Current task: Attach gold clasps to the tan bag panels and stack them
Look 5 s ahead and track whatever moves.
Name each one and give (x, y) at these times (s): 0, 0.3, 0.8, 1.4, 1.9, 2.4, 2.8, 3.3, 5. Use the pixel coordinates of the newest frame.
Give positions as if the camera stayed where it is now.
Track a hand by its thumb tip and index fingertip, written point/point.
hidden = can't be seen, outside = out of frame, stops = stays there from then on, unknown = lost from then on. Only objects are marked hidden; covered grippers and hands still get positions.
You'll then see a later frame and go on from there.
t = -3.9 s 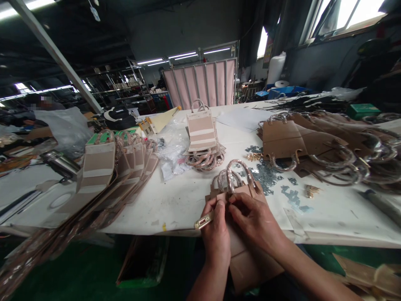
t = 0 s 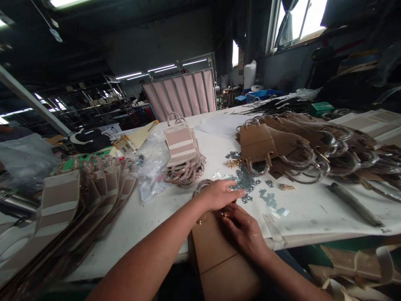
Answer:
tan bag panel with handles: (219, 253) (230, 250) (231, 249) (230, 249) (228, 274) (229, 293) (232, 292) (239, 295) (212, 223)
small gold pronged fitting: (224, 214) (237, 200) (234, 201) (233, 200) (231, 208) (232, 216) (234, 214) (234, 213) (227, 206)
left hand: (243, 195)/(238, 185) (226, 213)/(222, 197) (230, 211)/(225, 195) (228, 208)/(222, 195) (222, 213)/(219, 206) (222, 210)/(212, 213) (226, 207)/(217, 213) (224, 216)/(223, 224) (218, 239)/(215, 224)
right hand: (225, 218)/(221, 219) (240, 201)/(239, 203) (239, 202)/(239, 207) (237, 200)/(238, 207) (237, 215)/(234, 219) (238, 223)/(235, 228) (239, 222)/(236, 225) (239, 220)/(240, 228) (223, 177)/(223, 178)

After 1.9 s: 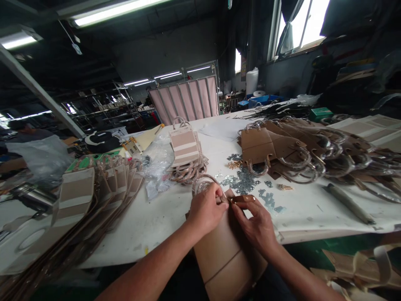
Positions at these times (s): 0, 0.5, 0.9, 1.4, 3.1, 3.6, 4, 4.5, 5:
tan bag panel with handles: (226, 249) (226, 261) (228, 260) (234, 260) (214, 213) (210, 226) stops
gold twist clasp: hidden hidden hidden hidden (226, 175) (214, 231) (216, 232) (214, 238) (216, 245)
left hand: (222, 205)/(219, 198) (222, 202)/(214, 203) (226, 198)/(217, 202) (224, 205)/(223, 211) (219, 229)/(216, 216) (214, 235)/(215, 224) (215, 238)/(217, 229) (214, 242)/(217, 234) (216, 250)/(219, 245)
right hand: (236, 206)/(233, 209) (236, 212)/(233, 216) (236, 211)/(234, 214) (236, 209)/(238, 216) (224, 174)/(224, 176) (218, 226)/(214, 228) (217, 236)/(221, 235) (215, 245)/(219, 243) (218, 253)/(223, 252)

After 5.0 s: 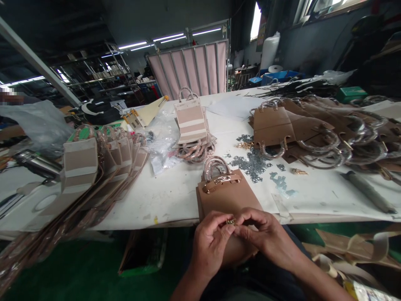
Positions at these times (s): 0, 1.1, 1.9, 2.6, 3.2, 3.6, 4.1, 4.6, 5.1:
tan bag panel with handles: (229, 207) (229, 207) (223, 224) (226, 228) (231, 214) stops
small gold pronged fitting: (238, 181) (238, 181) hidden hidden (231, 181) (229, 181) (229, 180) (227, 183) (225, 184)
gold twist clasp: (231, 222) (236, 222) (210, 186) (211, 186) hidden hidden hidden hidden hidden
left hand: (231, 226)/(234, 221) (233, 227)/(234, 219) (206, 204)/(192, 190) (217, 190)/(207, 189) (207, 181)/(216, 179) (207, 182)/(214, 179) (203, 181)/(213, 178) stops
right hand: (236, 230)/(238, 229) (241, 225)/(234, 221) (211, 187)/(212, 194) (215, 187)/(217, 195) (231, 181)/(228, 182) (229, 181)/(230, 183) (229, 181)/(232, 181) (226, 182)/(230, 184) (224, 183)/(230, 187)

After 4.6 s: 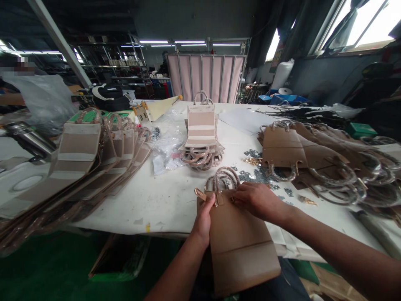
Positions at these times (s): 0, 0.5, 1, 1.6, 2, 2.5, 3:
tan bag panel with handles: (239, 238) (240, 239) (241, 240) (241, 239) (241, 241) (243, 246) (270, 238)
small gold pronged fitting: (233, 199) (232, 200) hidden hidden hidden (246, 204) hidden
left hand: (214, 193)/(223, 192) (215, 193)/(224, 193) (216, 194)/(223, 193) (217, 196)/(222, 192) (214, 194)/(220, 192) (214, 195)/(220, 189) (294, 196)/(264, 167)
right hand: (236, 199)/(239, 202) (234, 200)/(239, 206) (235, 199)/(238, 204) (235, 200)/(237, 205) (232, 199)/(230, 199) (239, 207)/(249, 177) (248, 267)/(255, 208)

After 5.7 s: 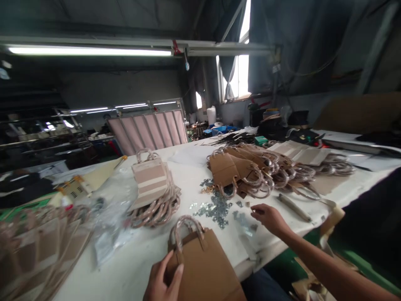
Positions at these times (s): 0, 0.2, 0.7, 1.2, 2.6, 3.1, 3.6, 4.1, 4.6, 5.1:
tan bag panel with handles: (206, 272) (209, 292) (201, 293) (213, 289) (255, 271) (236, 288) outside outside outside outside
small gold pronged fitting: (252, 210) (223, 231) (194, 259) (212, 239) (207, 280) (233, 241) (255, 199) (240, 249) (200, 257) (189, 262)
left hand: (179, 263)/(174, 253) (181, 265)/(179, 253) (182, 265)/(172, 250) outside/(190, 273) outside/(231, 291) unknown
right hand: (253, 212)/(251, 210) (223, 237)/(221, 233) (195, 256)/(199, 255) (213, 246)/(214, 243) (222, 286)/(210, 282) (245, 250)/(242, 235) (258, 214)/(257, 200) (240, 260)/(242, 253) (201, 261)/(203, 262) (191, 266)/(192, 267)

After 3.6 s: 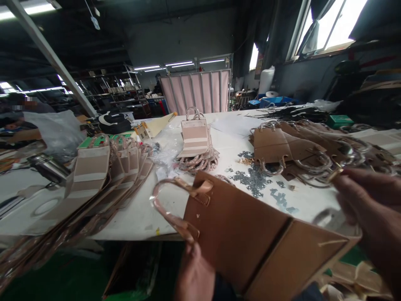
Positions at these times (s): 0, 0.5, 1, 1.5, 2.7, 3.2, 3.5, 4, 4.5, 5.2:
tan bag panel with handles: (251, 238) (234, 234) (238, 237) (235, 235) (235, 238) (233, 239) (234, 239) (235, 239) (237, 240) (237, 219)
small gold pronged fitting: (335, 174) (288, 214) (239, 204) (224, 205) (223, 207) (220, 208) (219, 209) (218, 210) (220, 209) (218, 200)
left hand: (193, 237)/(201, 219) (215, 211)/(212, 209) (225, 206)/(223, 202) (215, 207)/(213, 206) (209, 208)/(204, 204) (212, 212)/(210, 208) (213, 213)/(211, 210) (215, 212)/(213, 207) (216, 209)/(216, 207) (216, 196)/(212, 195)
right hand: (335, 190)/(335, 177) (289, 221)/(288, 217) (242, 206)/(240, 208) (227, 207)/(225, 208) (227, 209)/(226, 210) (223, 211)/(222, 213) (222, 213)/(221, 214) (221, 212)/(218, 210) (223, 212)/(220, 212) (236, 192)/(239, 195)

